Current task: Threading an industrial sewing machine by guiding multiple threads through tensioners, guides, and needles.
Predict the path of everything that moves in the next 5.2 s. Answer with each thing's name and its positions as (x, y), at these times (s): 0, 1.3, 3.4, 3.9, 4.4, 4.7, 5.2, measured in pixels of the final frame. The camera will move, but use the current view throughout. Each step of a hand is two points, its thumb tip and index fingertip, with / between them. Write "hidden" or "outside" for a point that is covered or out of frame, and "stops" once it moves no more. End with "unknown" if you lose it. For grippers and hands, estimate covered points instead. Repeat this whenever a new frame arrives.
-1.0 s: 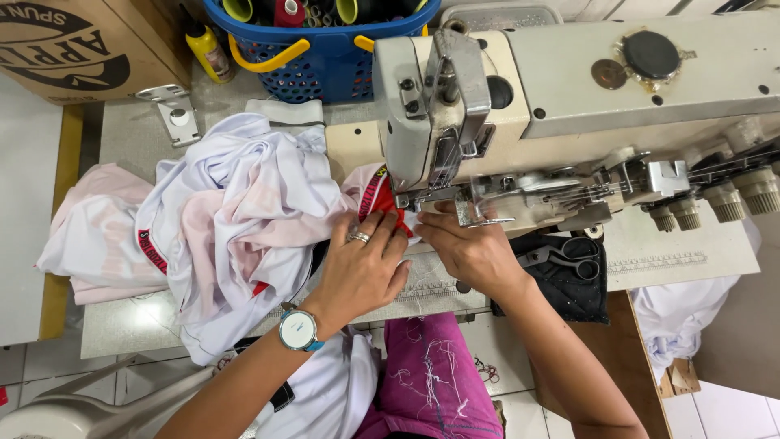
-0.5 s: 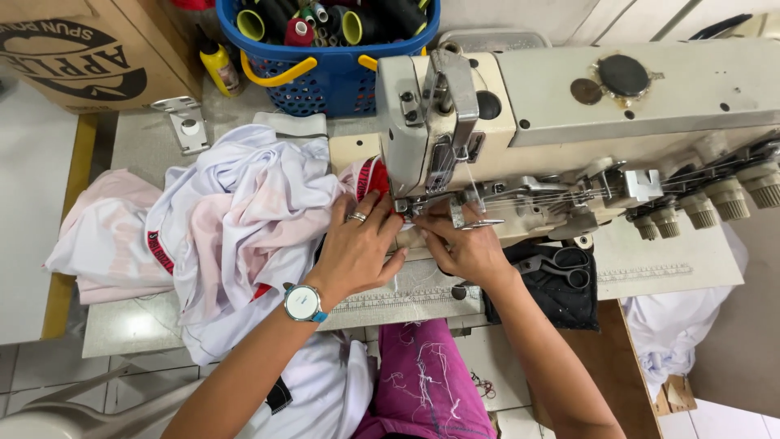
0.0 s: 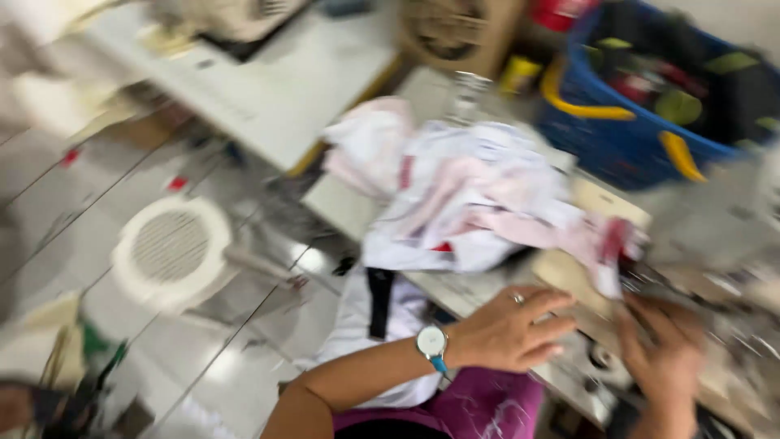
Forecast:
white and pink shirt with red cuffs: (485, 207) (485, 207) (485, 207) (460, 200) (457, 206) (449, 203) (442, 203)
left hand: (559, 338)/(568, 320) (599, 316)/(592, 318) (589, 298)/(601, 288) (571, 253)/(585, 229) (588, 242)/(596, 222) (581, 246)/(601, 212) (580, 215)/(579, 207)
right hand: (621, 309)/(625, 297) (612, 296)/(622, 284) unknown

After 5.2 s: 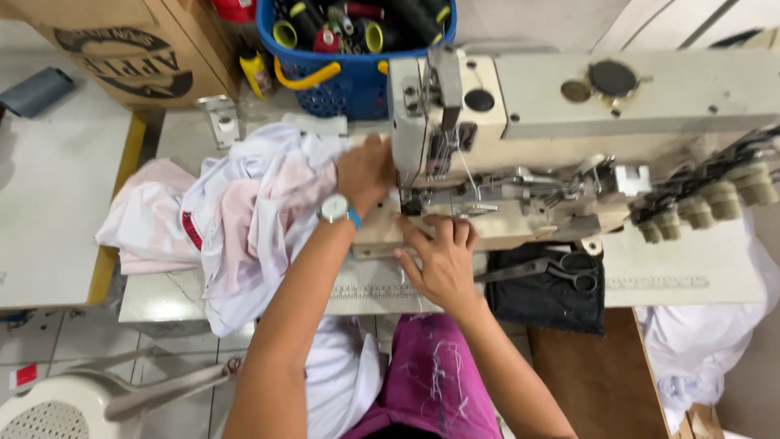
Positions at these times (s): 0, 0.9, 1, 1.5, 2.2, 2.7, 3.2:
white and pink shirt with red cuffs: (271, 217) (274, 211) (273, 210) (268, 211) (266, 207) (264, 213) (245, 241)
black scissors: (545, 266) (535, 274) (536, 291) (471, 268) (460, 261) (436, 276) (541, 277)
left hand: (394, 161)/(390, 154) (381, 219)/(399, 203) (385, 221)/(399, 204) (386, 224)/(398, 210) (388, 225)/(401, 192) (378, 225)/(382, 188) (358, 399)/(375, 372)
right hand: (399, 249)/(403, 223) (586, 298)/(574, 285) (581, 323)/(575, 313) (489, 313)/(523, 315) (479, 306)/(486, 312) (464, 299)/(464, 314) (574, 303)/(566, 288)

